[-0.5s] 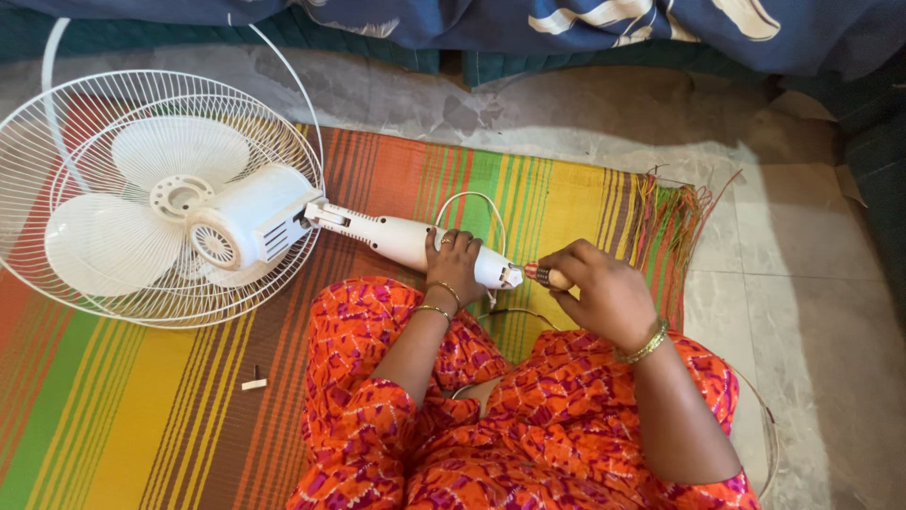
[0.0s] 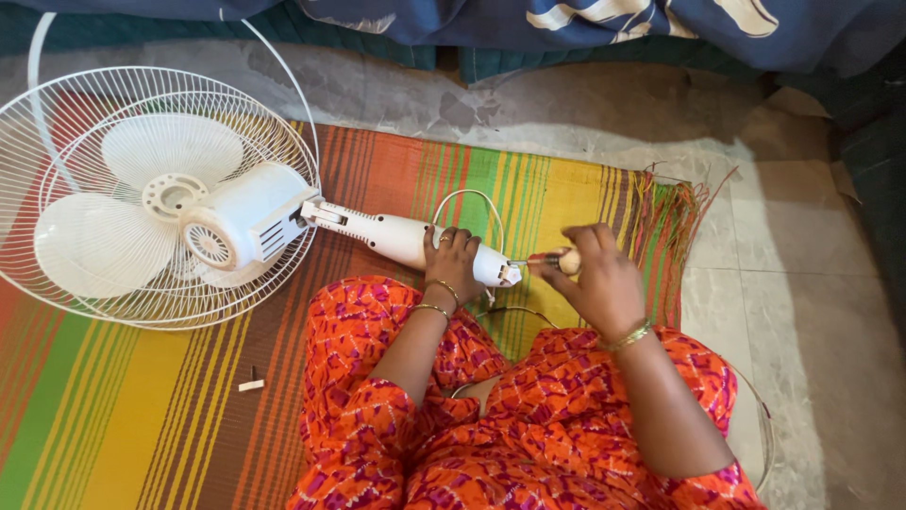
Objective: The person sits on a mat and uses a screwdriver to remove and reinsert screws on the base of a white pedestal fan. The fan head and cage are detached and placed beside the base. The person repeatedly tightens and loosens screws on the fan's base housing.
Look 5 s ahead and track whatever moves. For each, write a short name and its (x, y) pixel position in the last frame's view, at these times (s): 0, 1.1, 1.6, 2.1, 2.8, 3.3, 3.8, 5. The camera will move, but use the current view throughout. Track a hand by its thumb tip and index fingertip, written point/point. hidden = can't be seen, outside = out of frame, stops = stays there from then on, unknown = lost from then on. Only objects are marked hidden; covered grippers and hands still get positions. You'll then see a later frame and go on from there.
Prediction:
red-handled screwdriver: (549, 261) (541, 272) (552, 265) (632, 198) (587, 222) stops
left hand: (479, 284)/(476, 238) (480, 284)/(477, 238) (480, 285)/(476, 238) (484, 283)/(479, 236) (482, 283)/(480, 239) (491, 280)/(482, 237) (324, 207)/(294, 222) (316, 200)/(322, 202)
right hand: (536, 269)/(571, 245) (554, 293)/(547, 265) (547, 259)/(593, 268) (699, 190)/(698, 205) (625, 230)/(623, 230) (580, 251)/(586, 242) (569, 259)/(574, 255) (573, 266)/(575, 263)

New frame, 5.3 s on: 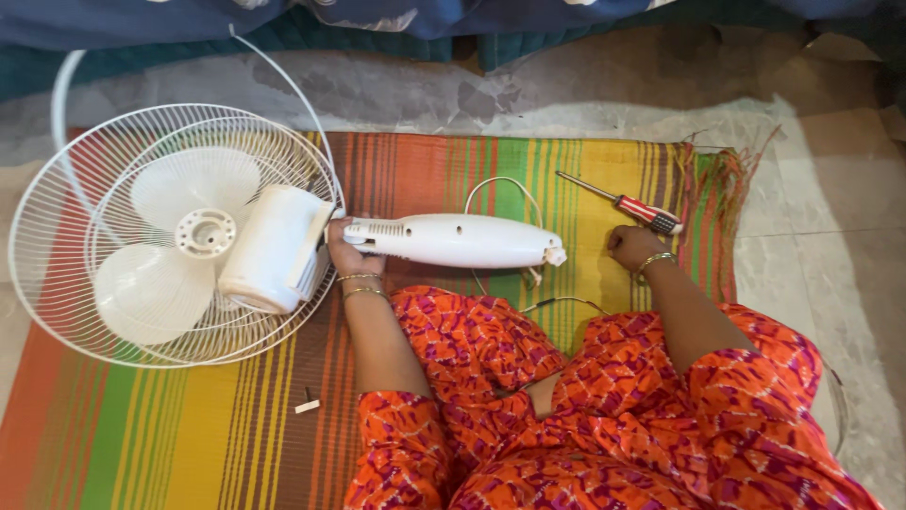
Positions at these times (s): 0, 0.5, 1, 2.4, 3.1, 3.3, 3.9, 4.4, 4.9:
white fan base with motor housing: (399, 237) (406, 238) (407, 242) (459, 236) (533, 252) stops
left hand: (343, 218)/(351, 219) (352, 216)/(357, 215) (353, 214)/(361, 212) (415, 205)/(423, 204) (496, 222)/(505, 224) (493, 222)/(503, 228) (506, 212)/(515, 228) stops
right hand: (609, 251)/(612, 247) (609, 252)/(613, 247) (613, 254)/(618, 248) (618, 248)/(620, 243) (630, 203)/(626, 198) (610, 204)/(604, 197) (579, 236)/(575, 231) (575, 245)/(574, 244) (580, 236)/(579, 231)

